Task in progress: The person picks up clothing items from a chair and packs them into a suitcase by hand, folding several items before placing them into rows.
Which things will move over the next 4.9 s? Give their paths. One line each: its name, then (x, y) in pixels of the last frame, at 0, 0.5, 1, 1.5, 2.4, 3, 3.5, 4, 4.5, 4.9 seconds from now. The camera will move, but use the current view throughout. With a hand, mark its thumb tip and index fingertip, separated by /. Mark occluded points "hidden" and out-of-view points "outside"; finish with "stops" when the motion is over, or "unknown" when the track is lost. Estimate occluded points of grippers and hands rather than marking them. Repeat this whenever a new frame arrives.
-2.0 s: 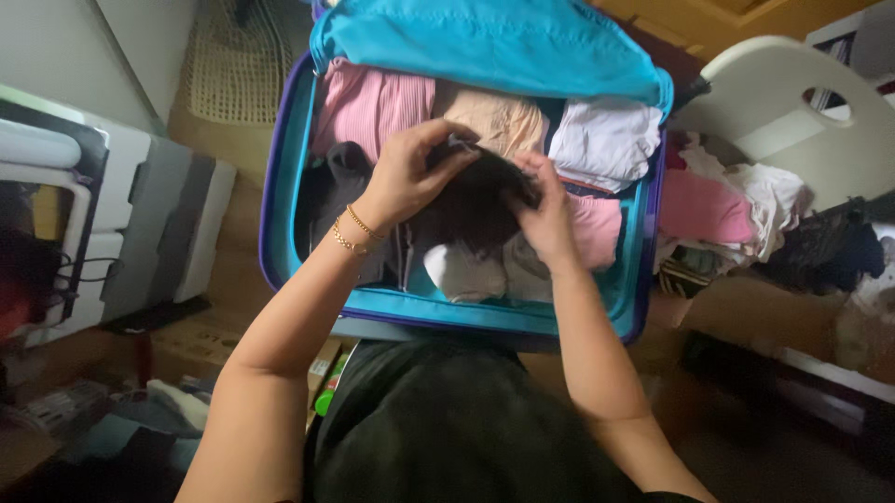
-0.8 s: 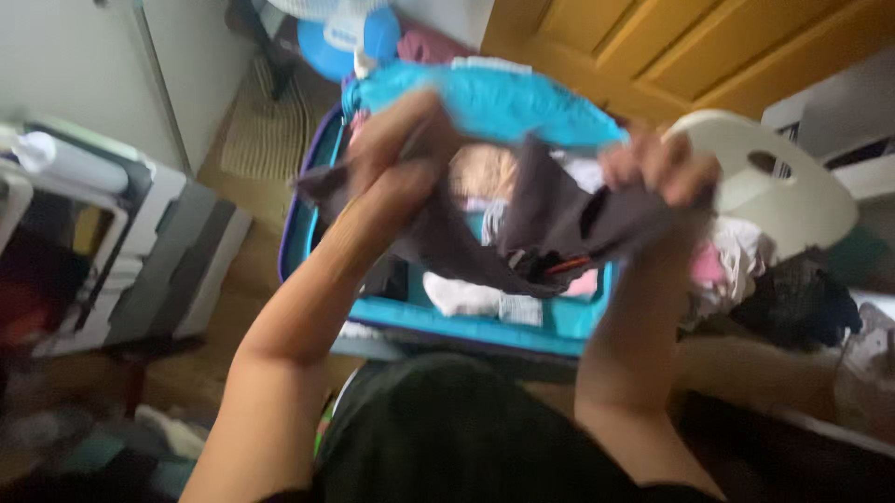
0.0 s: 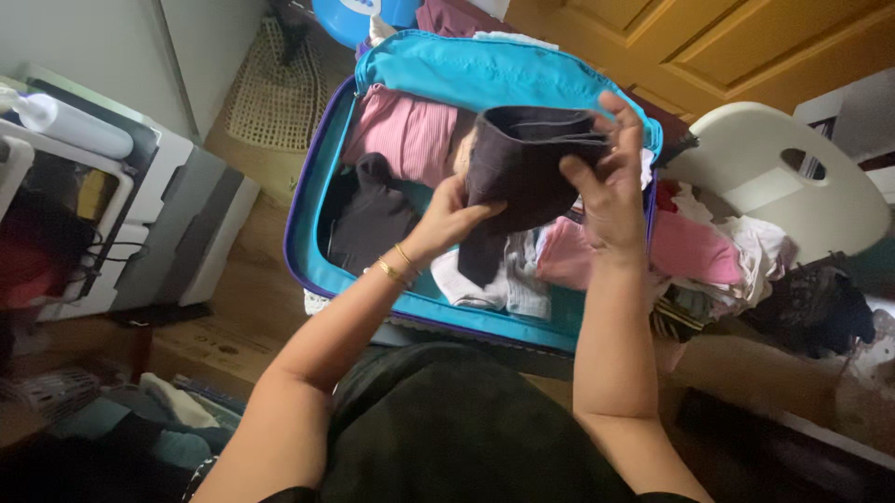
dark purple shorts: (524, 175) (527, 159) (431, 215) (374, 230) (363, 232) (368, 240) (375, 229) stops
light gray ribbed leggings: (526, 277) (526, 277) (526, 277) (526, 277) (526, 277) (526, 277) (530, 230) (573, 181) (591, 168) (563, 177)
left hand: (505, 209)/(505, 174) (471, 193)/(484, 164) (375, 192)/(388, 175) (342, 239)/(319, 241) (376, 228)/(364, 192) (394, 232)/(367, 185) (483, 259)/(479, 232) (524, 243)/(528, 228) (493, 219)/(500, 184) (424, 213)/(427, 203)
right hand: (568, 160)/(596, 122) (555, 177)/(571, 123) (470, 220)/(451, 221) (403, 228)/(398, 216) (367, 258)/(400, 212) (439, 257)/(447, 235) (512, 237)/(522, 227) (567, 212)/(557, 200) (612, 189)/(605, 174) (648, 174)/(640, 164)

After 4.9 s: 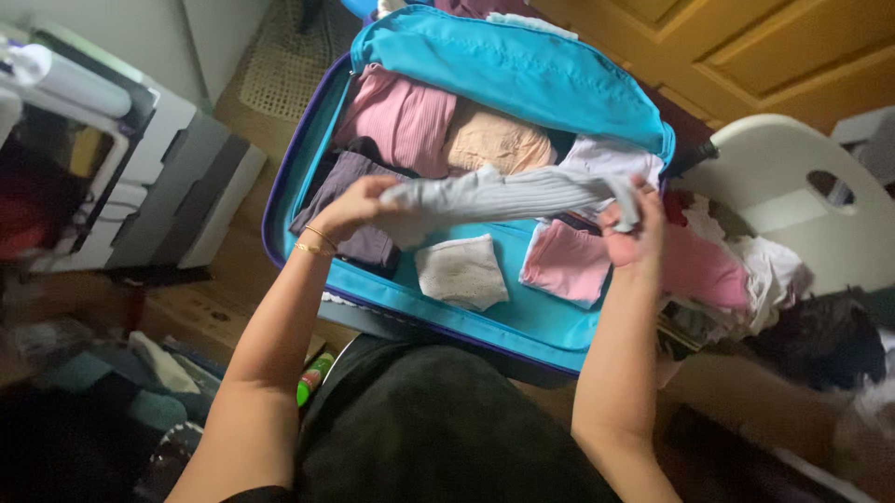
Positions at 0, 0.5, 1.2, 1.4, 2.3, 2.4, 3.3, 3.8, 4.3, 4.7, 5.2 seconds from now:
light gray ribbed leggings: (510, 196) (489, 185) (509, 244) (499, 236) (476, 225) (478, 230) (586, 292) (571, 334) (553, 332) stops
white leggings: (461, 271) (461, 271) (461, 271) (461, 271) (461, 271) (461, 271) (461, 271) (461, 271) (471, 291) (475, 288) (493, 215)
left hand: (402, 209)/(409, 198) (398, 180)/(403, 157) (529, 210)/(531, 212) (513, 184)/(527, 203) (491, 169)/(517, 144) (487, 186)/(516, 160) (530, 308)/(541, 306) (534, 347)/(550, 340) (501, 295)/(511, 283) (480, 269)/(479, 253) (473, 243)/(489, 217)
right hand: (647, 193)/(639, 181) (581, 211)/(583, 202) (572, 235)/(575, 213) (538, 247)/(526, 222) (490, 250)/(481, 242) (488, 251)/(479, 245) (592, 305)/(599, 286) (558, 347)/(574, 334) (540, 349)/(570, 321) (503, 286)/(513, 264) (501, 264)/(500, 255)

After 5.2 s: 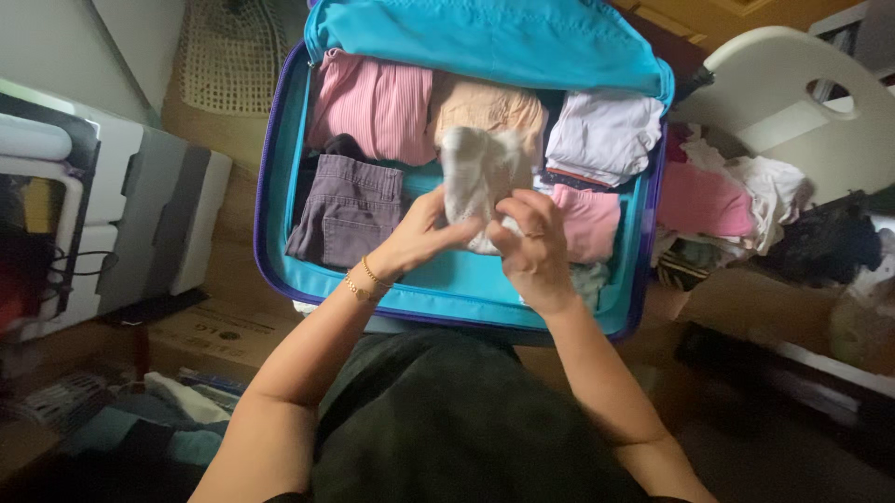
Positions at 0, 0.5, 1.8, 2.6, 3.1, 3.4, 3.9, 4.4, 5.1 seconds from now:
white leggings: (481, 182) (504, 200) (604, 63) (605, 88) (562, 147) (538, 227) (509, 227) (535, 182) (482, 221)
left hand: (465, 216)/(477, 185) (459, 203)/(483, 152) (615, 88)/(645, 1) (497, 230)/(501, 216) (499, 253)/(511, 247) (494, 230)/(514, 221) (500, 222)/(523, 185) (496, 208)/(524, 180) (464, 246)/(457, 229)
right hand: (499, 233)/(497, 226) (548, 201)/(563, 174) (795, 34)/outside outside (711, 23)/outside (587, 246)/(592, 212) (522, 360)/(505, 292) (582, 198)/(586, 170) (504, 207)/(515, 183)

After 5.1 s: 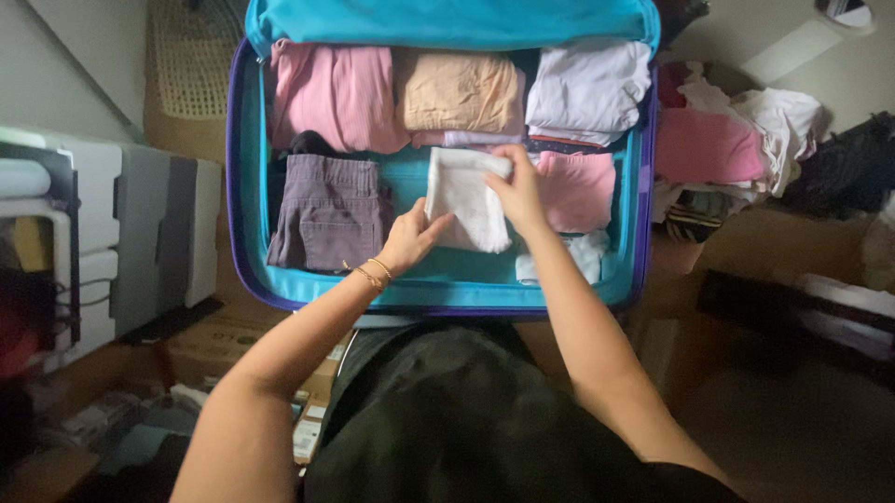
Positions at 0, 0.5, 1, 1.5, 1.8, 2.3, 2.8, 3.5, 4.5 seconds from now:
white leggings: (468, 200) (453, 188) (517, 181) (562, 191) (555, 191) (549, 199) (563, 184) stops
bright pink leggings: (709, 147) (709, 147) (709, 147) (709, 147) (709, 147) (709, 147) (709, 147) (741, 178) (812, 187)
stack of orange, red and white clothes: (685, 88) (685, 88) (685, 88) (685, 88) (685, 88) (685, 88) (685, 88) (698, 115) (760, 129)
left hand: (450, 230)/(442, 213) (443, 208)/(417, 186) (495, 182)/(495, 182) (539, 179)/(531, 178) (541, 189)/(536, 164) (532, 200)/(542, 174) (578, 187)/(593, 155) (629, 182)/(649, 146) (712, 111)/(752, 116)
right hand: (486, 183)/(494, 156) (456, 207)/(461, 181) (544, 198)/(567, 170) (548, 194)/(561, 163) (549, 196)/(562, 169) (569, 197)/(574, 174) (659, 116)/(687, 98) (674, 153)/(699, 130) (765, 185)/(796, 158)

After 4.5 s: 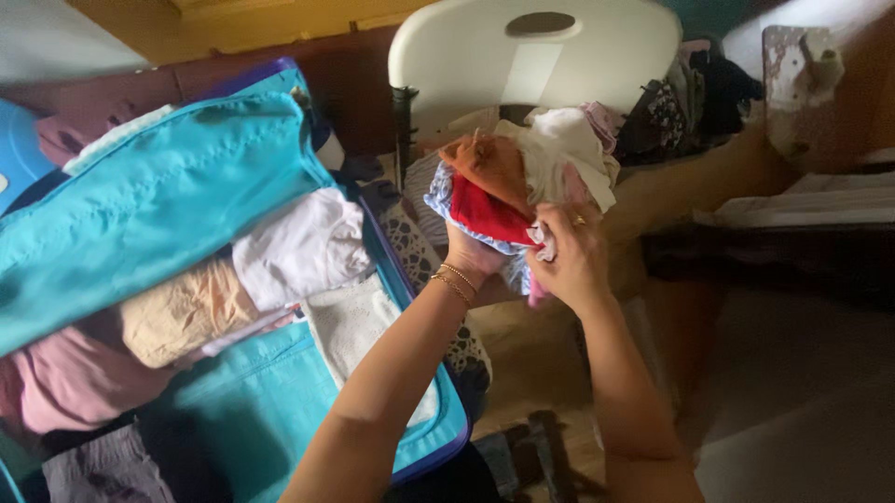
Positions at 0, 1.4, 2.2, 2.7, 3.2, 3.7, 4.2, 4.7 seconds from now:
bright pink leggings: (545, 265) outside (134, 250) (62, 397) outside outside outside outside
stack of orange, red and white clothes: (496, 193) outside (69, 260) (27, 327) stops
left hand: (461, 175)/(502, 160) outside (68, 187)/(18, 164) (59, 382)/(21, 351) (83, 419)/(86, 386) outside outside outside
right hand: (534, 243)/(540, 213) (43, 426)/(14, 425) (222, 267)/(215, 251) (172, 304)/(164, 270) outside outside outside (106, 446)/(56, 454)

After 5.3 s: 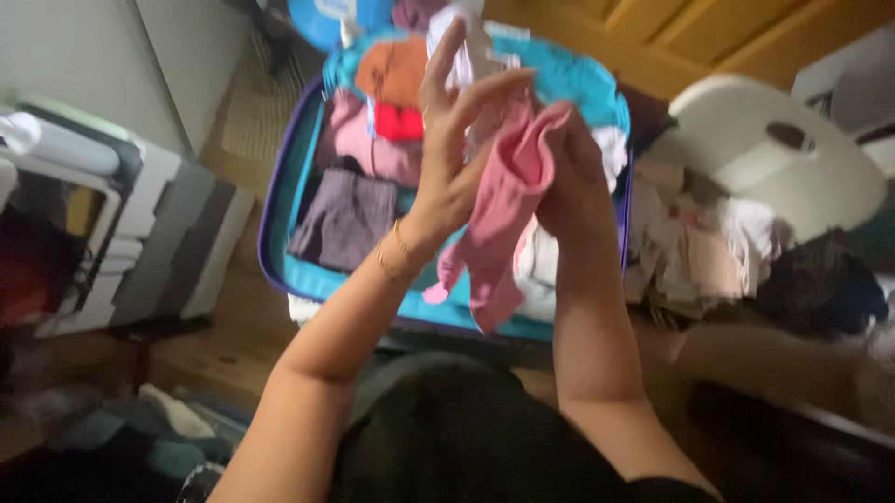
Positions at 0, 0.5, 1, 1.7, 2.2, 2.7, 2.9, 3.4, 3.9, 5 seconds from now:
bright pink leggings: (506, 210) (519, 142) (540, 158) (483, 207) (480, 179) (483, 181) (461, 229) (455, 237) (460, 236) (552, 304)
left hand: (518, 128)/(504, 77) (462, 195)/(453, 163) (478, 186)/(476, 149) (448, 193)/(457, 191) (448, 211)/(437, 167) (448, 207)/(458, 163) (433, 273)/(442, 245) (450, 238)/(435, 228) (455, 241)/(437, 233) (541, 299)/(546, 270)
right hand: (558, 123)/(549, 119) (561, 132)/(554, 119) (590, 131)/(605, 110) (527, 186)/(524, 167) (502, 223)/(505, 180) (510, 213)/(511, 196) (485, 264)/(479, 247) (462, 254)/(494, 209) (474, 256)/(496, 224) (566, 314)/(596, 289)

